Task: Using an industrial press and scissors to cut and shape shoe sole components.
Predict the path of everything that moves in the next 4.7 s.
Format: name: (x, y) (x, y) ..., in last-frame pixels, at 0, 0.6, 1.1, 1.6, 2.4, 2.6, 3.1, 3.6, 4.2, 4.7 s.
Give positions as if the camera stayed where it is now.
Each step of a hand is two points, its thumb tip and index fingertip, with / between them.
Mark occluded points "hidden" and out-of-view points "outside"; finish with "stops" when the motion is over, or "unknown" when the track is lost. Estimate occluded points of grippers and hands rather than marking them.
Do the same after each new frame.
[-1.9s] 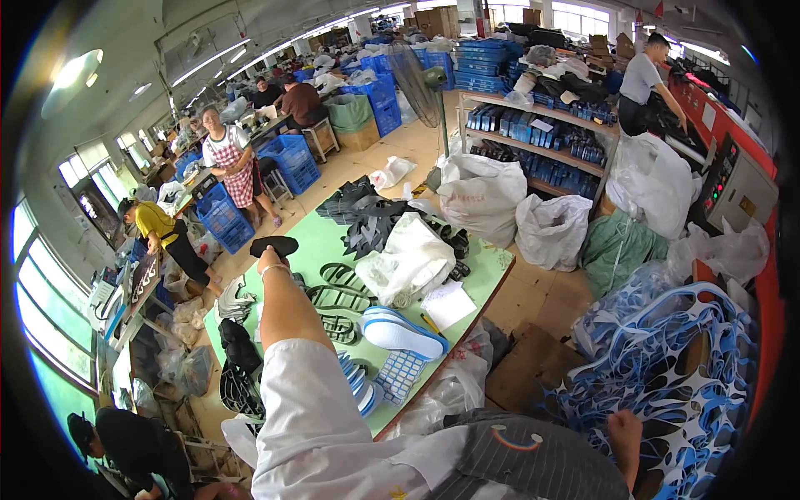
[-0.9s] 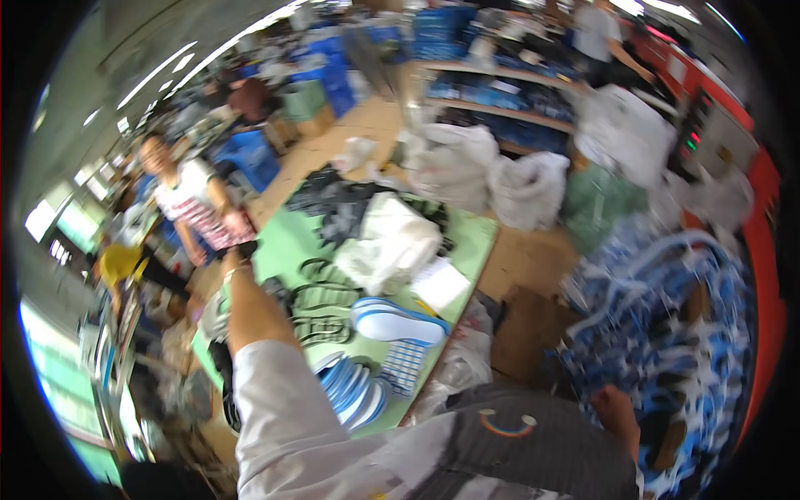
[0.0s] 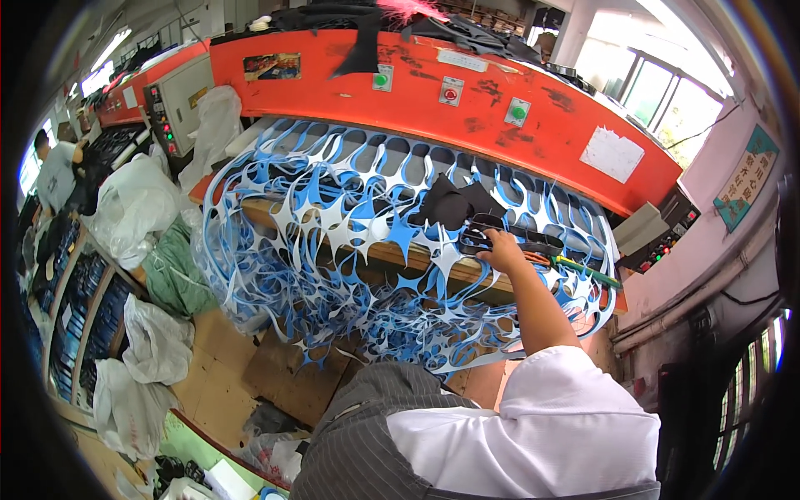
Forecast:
sole-shaped metal cutting die: (482, 236) (352, 271) (275, 363) (236, 354) hidden hidden hidden (198, 348) (233, 485) outside
black fabric scrap: (456, 204) (456, 204) (436, 217) (466, 149) (211, 130) (169, 133) (232, 177) hidden hidden hidden
left hand: (187, 496)/(180, 489) (333, 282)/(327, 269) (275, 371)/(265, 360) (245, 365)/(242, 359) unknown
right hand: (480, 255)/(487, 234) (405, 301)/(380, 268) (446, 206)/(445, 181) (469, 137)/(467, 130) (209, 108)/(202, 105) (171, 128)/(163, 128) (217, 171)/(221, 173) (178, 215)/(176, 215) (146, 270)/(143, 271) (146, 294)/(143, 293)

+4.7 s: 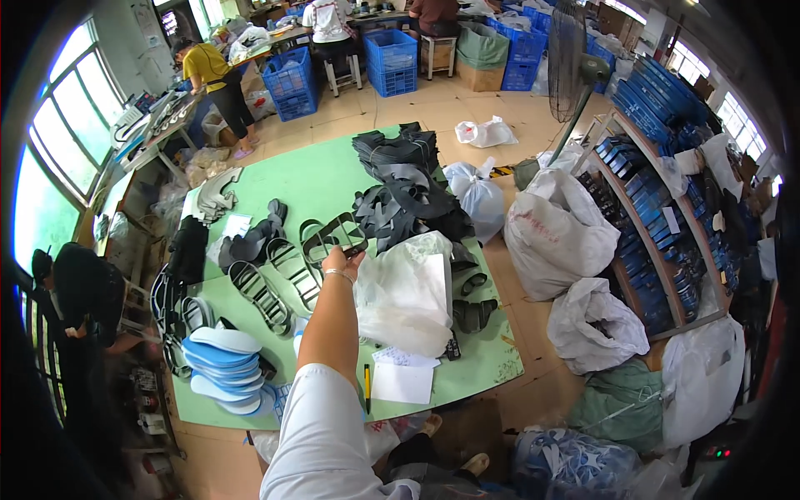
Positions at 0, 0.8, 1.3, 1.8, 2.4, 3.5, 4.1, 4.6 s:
sliding press tray with wooden handle: outside outside outside outside outside (427, 474) stops
left hand: (338, 244)/(343, 244) (379, 188)/(378, 180) (637, 347)/(632, 338) outside unknown
right hand: (639, 405)/(644, 397) outside outside unknown

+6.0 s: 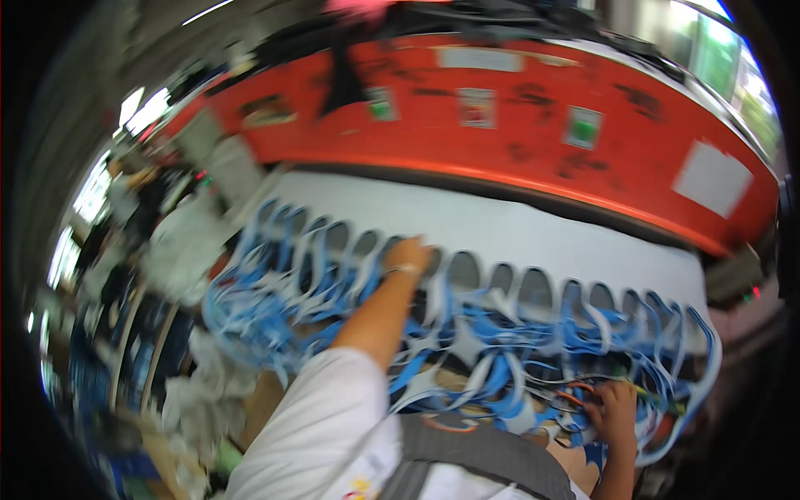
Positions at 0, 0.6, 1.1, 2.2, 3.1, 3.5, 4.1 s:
white and blue foam sheet with cutouts: (469, 275) (399, 262) (351, 255) (366, 252) stops
sole-shaped metal cutting die: (575, 374) (574, 372) (364, 272) (279, 203) hidden hidden hidden
sliding press tray with wooden handle: (450, 337) (450, 337) (450, 337) (450, 337) (450, 337) (450, 337) (323, 236)
left hand: (426, 245)/(414, 243) (254, 227)/(250, 218) (247, 233)/(247, 224) (259, 215)/(258, 207) (362, 137)/(364, 144) (291, 227)/(288, 234) (280, 252)/(277, 255)
right hand: (592, 402)/(600, 389) (598, 380)/(603, 375) (403, 388)/(378, 337) (287, 223)/(302, 200) (583, 118)/(605, 143) (342, 273)/(361, 247) (311, 288)/(330, 282)

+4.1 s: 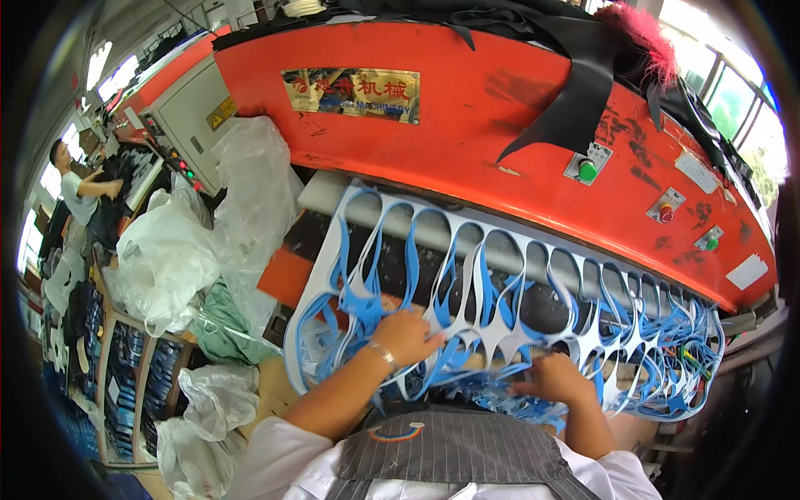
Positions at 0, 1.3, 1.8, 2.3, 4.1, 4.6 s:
sole-shaped metal cutting die: hidden (385, 234) (395, 217) (504, 255) hidden hidden
sliding press tray with wooden handle: (481, 304) (454, 364) (454, 364) (454, 364) (454, 364) (594, 406)
left hand: (437, 333)/(419, 331) (351, 248)/(338, 234) (363, 231)/(347, 195) (402, 247)/(395, 222) (587, 380)/(569, 385) (532, 444)/(525, 441)
right hand: (514, 390)/(528, 377) (380, 270)/(393, 252) (390, 230)/(395, 231) (508, 281)/(516, 271) (696, 353)/(720, 339) (551, 449)/(555, 440)

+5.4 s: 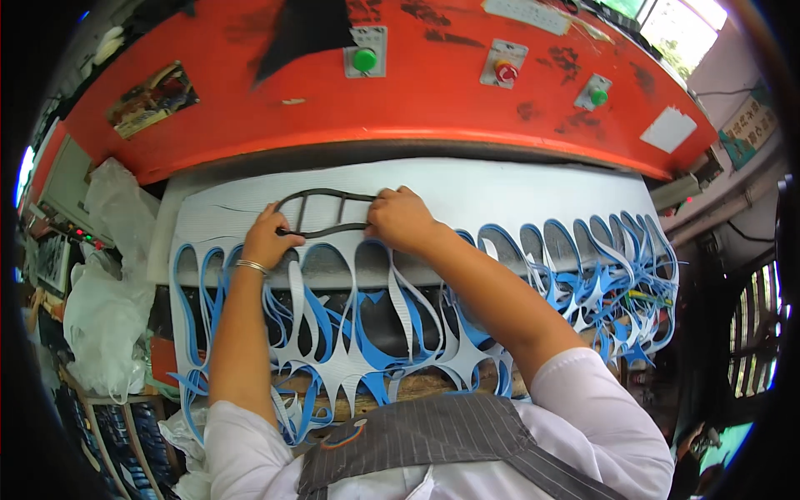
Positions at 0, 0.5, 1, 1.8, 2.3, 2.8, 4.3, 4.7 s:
sole-shaped metal cutting die: (331, 212) (321, 193) (417, 145) (490, 199) (492, 202) (481, 199) hidden hidden
white and blue cut foam sole: hidden hidden (375, 198) (352, 222) (368, 223) hidden hidden hidden
left hand: (298, 243)/(282, 232) (293, 216)/(279, 201) (301, 224)/(292, 199) (298, 224)/(266, 252) (341, 223)/(312, 218) (403, 218)/(404, 196) (431, 111)/(416, 134) (538, 252)/(524, 274)
right hand: (372, 236)/(379, 223) (363, 230)/(366, 211) (442, 185)/(449, 176) (529, 226)/(531, 180) (532, 227)/(530, 186) (531, 224)/(529, 183) (668, 118)/(677, 109) (632, 250)/(644, 228)

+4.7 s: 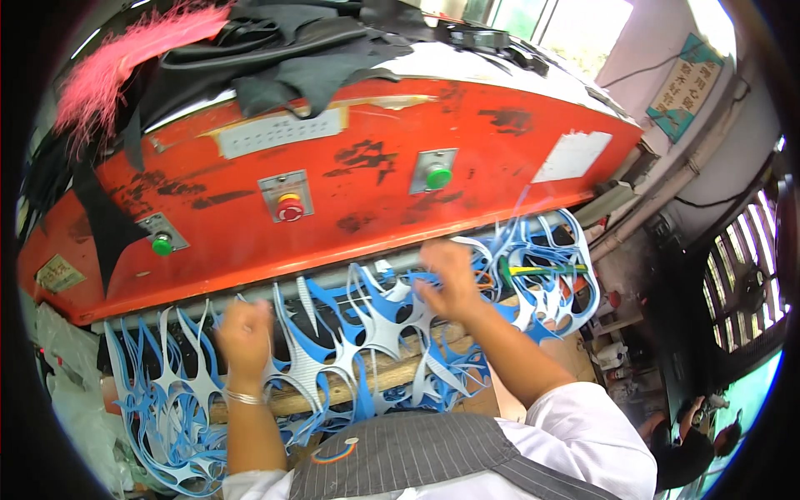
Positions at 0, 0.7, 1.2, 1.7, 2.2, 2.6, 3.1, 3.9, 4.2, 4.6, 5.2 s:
sole-shaped metal cutting die: hidden hidden (309, 228) (299, 202) (366, 164) (416, 199) (421, 198) hidden hidden hidden (475, 211)
sliding press tray with wooden handle: (356, 331) (391, 314) (367, 317) (367, 317) (367, 317) (367, 317) (367, 317) (367, 317) (368, 310) (398, 295) (419, 308)
left hand: (266, 305)/(260, 321) (444, 389)/(428, 377) (272, 264)/(258, 249) (264, 220)/(260, 215) (285, 244)/(271, 226) (380, 236)/(365, 214) (381, 233)/(361, 211) (207, 293)/(160, 289) (462, 364)/(464, 355) (491, 344)/(478, 351) (425, 245)/(411, 231)
right hand: (418, 282)/(421, 258) (471, 376)/(473, 353) (339, 259)/(339, 240) (330, 234)/(333, 223) (393, 189)/(397, 185) (443, 206)/(437, 185) (456, 212)/(457, 182) (449, 232)/(461, 208) (510, 352)/(508, 328) (511, 349)/(515, 328) (495, 237)/(488, 224)

